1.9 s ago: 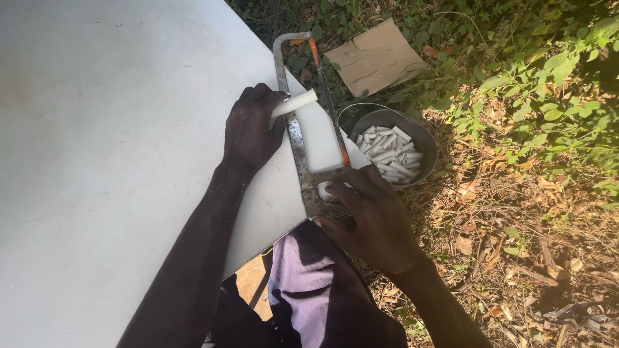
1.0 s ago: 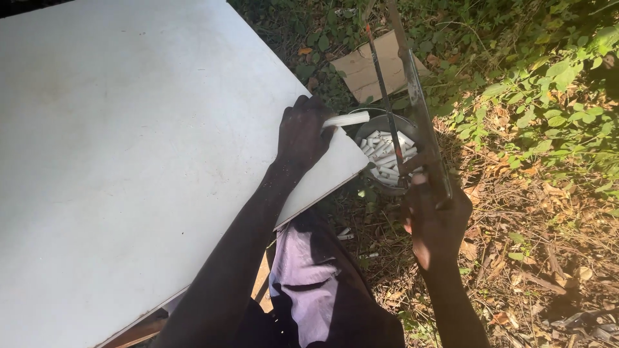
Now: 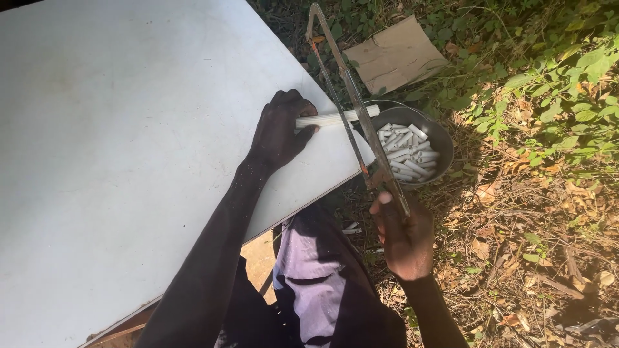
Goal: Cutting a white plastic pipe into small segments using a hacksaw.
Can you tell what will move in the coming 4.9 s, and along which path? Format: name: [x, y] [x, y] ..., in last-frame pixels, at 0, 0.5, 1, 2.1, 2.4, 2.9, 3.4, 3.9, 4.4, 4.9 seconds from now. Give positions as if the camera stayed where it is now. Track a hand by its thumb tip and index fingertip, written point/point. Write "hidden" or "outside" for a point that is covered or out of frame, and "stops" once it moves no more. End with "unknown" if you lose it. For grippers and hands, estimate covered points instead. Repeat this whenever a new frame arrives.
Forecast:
metal hacksaw with orange blade: [363, 118] [391, 111] [391, 112] [377, 109] [376, 112] [390, 115] [391, 115] [387, 118] [390, 121] [394, 127]
white plastic pipe: [336, 118] [342, 105] [342, 105] [336, 102] [336, 103] [344, 105] stops
left hand: [313, 129]/[317, 118] [333, 71]/[342, 79] [285, 66]/[339, 56] [276, 60]/[314, 77] [276, 61]/[313, 78] [296, 57]/[341, 65] [287, 58]/[331, 79] [290, 65]/[331, 78] stops
right hand: [391, 196]/[370, 213] [408, 188]/[389, 210] [404, 196]/[388, 216] [385, 184]/[378, 214] [384, 188]/[376, 217] [396, 185]/[389, 213] [402, 189]/[392, 221] [395, 193]/[389, 227] [399, 196]/[395, 236] [404, 197]/[390, 230]

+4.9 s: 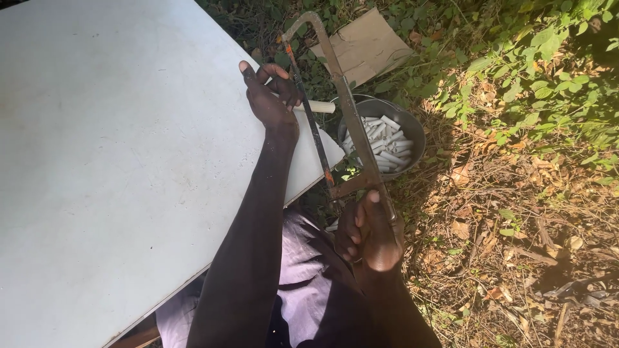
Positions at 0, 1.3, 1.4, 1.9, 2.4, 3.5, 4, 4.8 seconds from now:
metal hacksaw with orange blade: [352, 122] [342, 123] [342, 123] [342, 123] [341, 121] [338, 116] [341, 124] [334, 98]
left hand: [239, 67]/[284, 80] [218, 78]/[269, 54] [217, 78]/[268, 56] [219, 75]/[280, 62] [220, 72]/[276, 79] [231, 69]/[279, 82] [234, 68]/[281, 80] [245, 64]/[288, 80]
right hand: [369, 191]/[359, 225] [362, 195]/[355, 237] [361, 195]/[355, 236] [361, 194]/[358, 232] [362, 195]/[359, 234] [376, 201]/[349, 208] [354, 211]/[360, 238] [349, 172]/[347, 210]

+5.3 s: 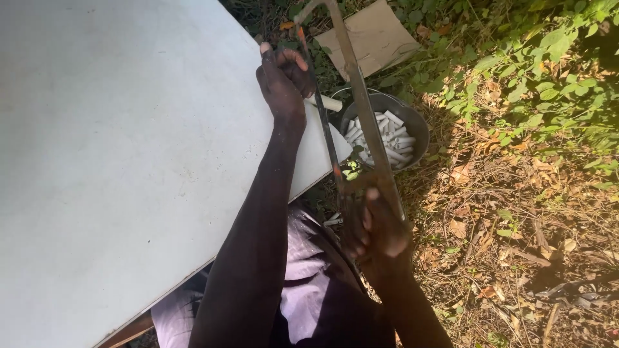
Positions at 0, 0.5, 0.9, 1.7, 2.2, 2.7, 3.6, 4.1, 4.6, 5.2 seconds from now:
metal hacksaw with orange blade: [363, 111] [361, 88] [359, 93] [350, 105] [353, 123] [355, 140] [323, 109] [316, 93] [306, 108] [266, 96]
white plastic pipe: [314, 99] [311, 91] [318, 99] [308, 93] [309, 90] [306, 91] [289, 86] [286, 91] [275, 87] [248, 88]
left hand: [261, 46]/[304, 68] [255, 48]/[296, 66] [264, 45]/[296, 64] [250, 48]/[284, 69] [254, 46]/[285, 68] [246, 50]/[280, 68] [223, 52]/[257, 67] [224, 48]/[259, 70] [209, 60]/[241, 75] [175, 75]/[211, 83]
right hand: [366, 192]/[367, 213] [364, 151]/[364, 185] [365, 165]/[360, 198] [353, 181]/[355, 215] [355, 198]/[349, 229] [361, 226]/[359, 192] [328, 190]/[326, 209] [325, 165]/[334, 205] [318, 193]/[332, 229] [285, 174]/[305, 206]

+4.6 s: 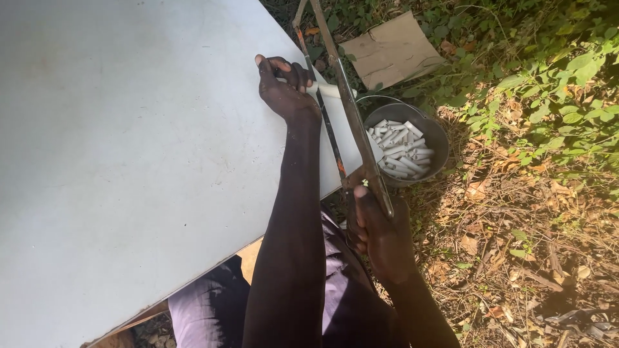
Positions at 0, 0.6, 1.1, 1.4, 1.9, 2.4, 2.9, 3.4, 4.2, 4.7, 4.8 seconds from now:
metal hacksaw with orange blade: [349, 108] [310, 94] [306, 99] [301, 89] [309, 85] [290, 63] [234, 70] [214, 68] [221, 70] stops
white plastic pipe: [316, 88] [291, 86] [281, 84] [280, 85] [284, 84] [231, 69] [159, 63] [144, 54] [197, 41] [205, 54] [208, 57]
left hand: [258, 57]/[286, 73] [225, 68]/[258, 79] [213, 72]/[246, 78] [210, 73]/[243, 79] [211, 73]/[245, 77] [150, 43]/[186, 42] [98, 58]/[94, 28] [100, 45]/[73, 20] [153, 24]/[145, 0] [186, 30]/[181, 12] [187, 31]/[184, 15]
right hand: [356, 191]/[367, 226] [327, 169]/[344, 202] [332, 191]/[342, 188] [326, 168]/[334, 205] [331, 161]/[336, 200] [319, 138]/[322, 176] [260, 124]/[289, 126] [244, 102]/[262, 95] [221, 51]/[224, 38] [208, 37]/[213, 17] [211, 28]/[208, 16]

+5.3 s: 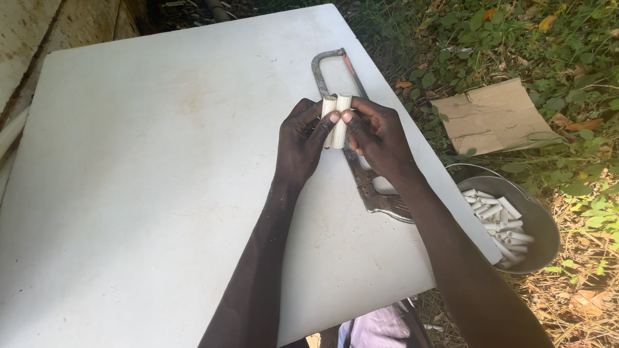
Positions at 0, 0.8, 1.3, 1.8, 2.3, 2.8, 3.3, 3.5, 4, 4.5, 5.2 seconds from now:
white plastic pipe: [336, 124] [327, 123] [331, 111] [327, 113] [337, 117] [329, 108] [329, 111] [332, 119] [331, 116] [334, 113] [344, 115]
left hand: [333, 114]/[330, 97] [325, 107]/[323, 105] [319, 121]/[315, 112] [313, 116]/[314, 110] [325, 123]/[326, 104] [316, 119]/[315, 101] [316, 119]/[315, 101] [320, 123]/[320, 104] [320, 123]/[320, 105] [320, 120]/[327, 108] [321, 109]/[351, 131]
right hand: [345, 114]/[335, 105] [360, 108]/[357, 102] [362, 121]/[367, 103] [354, 113]/[352, 109] [373, 92]/[376, 134] [359, 107]/[360, 114] [356, 119]/[358, 101] [365, 103]/[364, 127] [359, 114]/[360, 132] [362, 100]/[357, 144] [346, 110]/[340, 117]

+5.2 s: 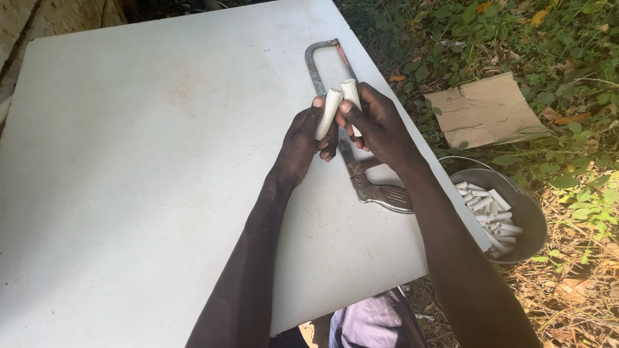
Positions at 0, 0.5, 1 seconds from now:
white plastic pipe: [339, 104] [471, 97] [451, 340]
left hand: [316, 98]/[346, 121] [310, 96]/[319, 91] [302, 101]/[311, 105]
right hand: [342, 99]/[336, 106] [477, 89]/[449, 90] [457, 326]/[454, 331]

